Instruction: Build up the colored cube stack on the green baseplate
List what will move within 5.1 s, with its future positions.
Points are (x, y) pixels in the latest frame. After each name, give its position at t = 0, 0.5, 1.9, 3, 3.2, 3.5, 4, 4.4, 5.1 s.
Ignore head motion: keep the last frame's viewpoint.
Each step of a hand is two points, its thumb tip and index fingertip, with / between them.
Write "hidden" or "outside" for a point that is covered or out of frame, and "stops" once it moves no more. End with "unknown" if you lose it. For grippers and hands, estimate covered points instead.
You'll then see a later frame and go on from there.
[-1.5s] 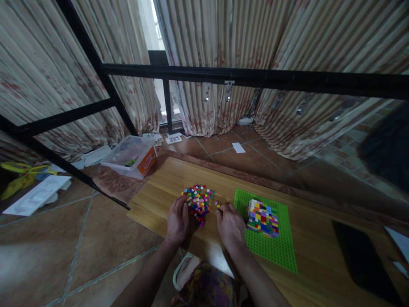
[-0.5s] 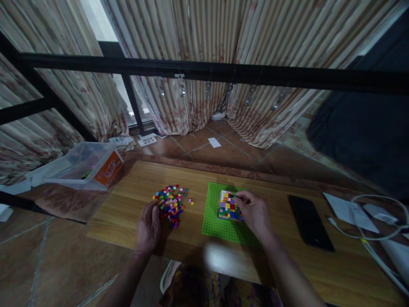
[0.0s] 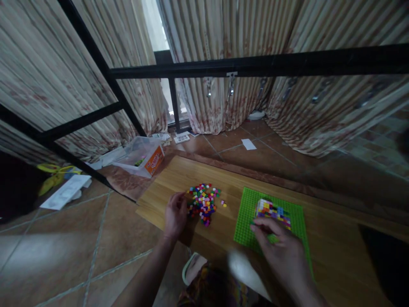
left hand: (186, 199)/(188, 195) (194, 195)/(199, 194) (204, 203)/(206, 202) (266, 193)/(269, 193) (274, 199)/(277, 197) (276, 205)/(281, 201) (279, 203)/(280, 198) (212, 202)/(209, 193) (215, 223)/(199, 196)
right hand: (254, 225)/(253, 224) (223, 212)/(218, 213) (222, 216)/(218, 215) (277, 207)/(277, 205) (277, 207)/(276, 205) (277, 207)/(277, 204) (279, 208)/(280, 201) (293, 219)/(288, 213) (220, 212)/(216, 211)

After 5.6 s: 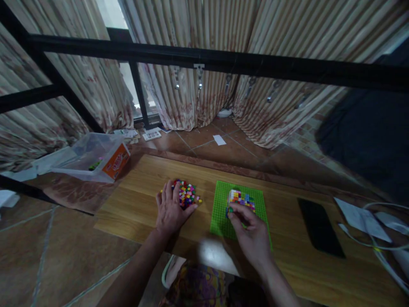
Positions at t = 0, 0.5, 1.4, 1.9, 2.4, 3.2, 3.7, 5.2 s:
left hand: (195, 205)/(179, 184) (189, 199)/(179, 185) stops
right hand: (232, 214)/(229, 208) (245, 200)/(242, 199) (245, 199)/(241, 196) (245, 200)/(241, 201) (248, 199)/(243, 199) (246, 198)/(241, 198) (246, 199)/(242, 197) (256, 193)/(251, 194)

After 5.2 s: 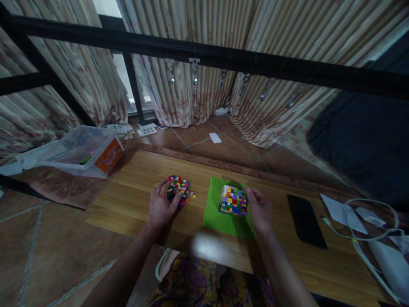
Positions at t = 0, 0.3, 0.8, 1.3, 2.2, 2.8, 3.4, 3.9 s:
small yellow cube: (194, 196) (194, 196) (193, 197) (234, 199) (240, 193) (238, 190) hidden hidden
left hand: (180, 193)/(173, 183) (176, 192)/(173, 182) (171, 190)/(171, 183) stops
right hand: (248, 188)/(242, 189) (222, 198)/(217, 194) (195, 197)/(191, 199) (235, 201)/(233, 199) (241, 193)/(240, 191) (239, 190)/(238, 189) (242, 191)/(241, 187) (192, 196)/(187, 196)

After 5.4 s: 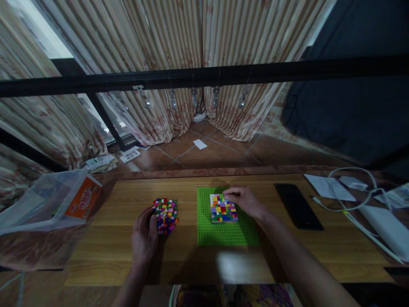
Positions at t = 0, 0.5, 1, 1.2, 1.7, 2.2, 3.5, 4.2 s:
right hand: (224, 197)/(222, 196) (224, 197)/(221, 195) (227, 197)/(225, 194) (237, 191)/(236, 191) (180, 216)/(172, 216) (172, 213)/(168, 217) (230, 195)/(224, 195) (226, 196)/(225, 196)

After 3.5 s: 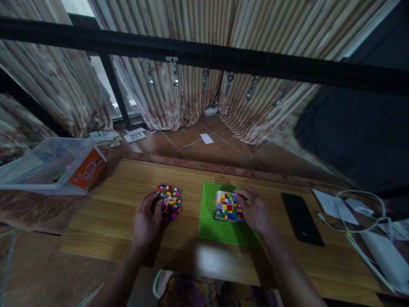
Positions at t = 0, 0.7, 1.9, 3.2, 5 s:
left hand: (161, 202)/(160, 195) (161, 202)/(160, 195) (163, 193)/(164, 185) (140, 196)/(143, 197) unknown
right hand: (239, 195)/(232, 193) (234, 194)/(231, 195) (184, 196)/(173, 193) (182, 215)/(176, 211) (237, 198)/(234, 198)

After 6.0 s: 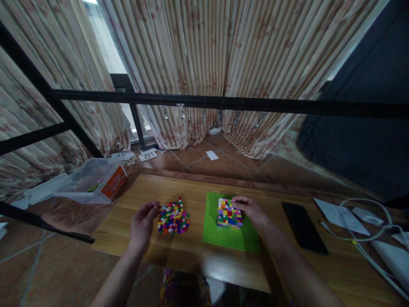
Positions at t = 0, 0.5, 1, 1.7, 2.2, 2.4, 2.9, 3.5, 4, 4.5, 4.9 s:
small green cube: hidden hidden (189, 217) (190, 216) (239, 207) (237, 202) (236, 203) (237, 199) hidden hidden hidden
left hand: (160, 205)/(159, 205) (161, 195)/(165, 193) stops
right hand: (232, 203)/(231, 201) (234, 200)/(235, 199) (190, 216)/(187, 217) (193, 216)/(189, 218) (239, 208)/(237, 207) (239, 204)/(237, 203) (235, 203)/(235, 202) (238, 198)/(237, 197) (234, 198)/(231, 202) stops

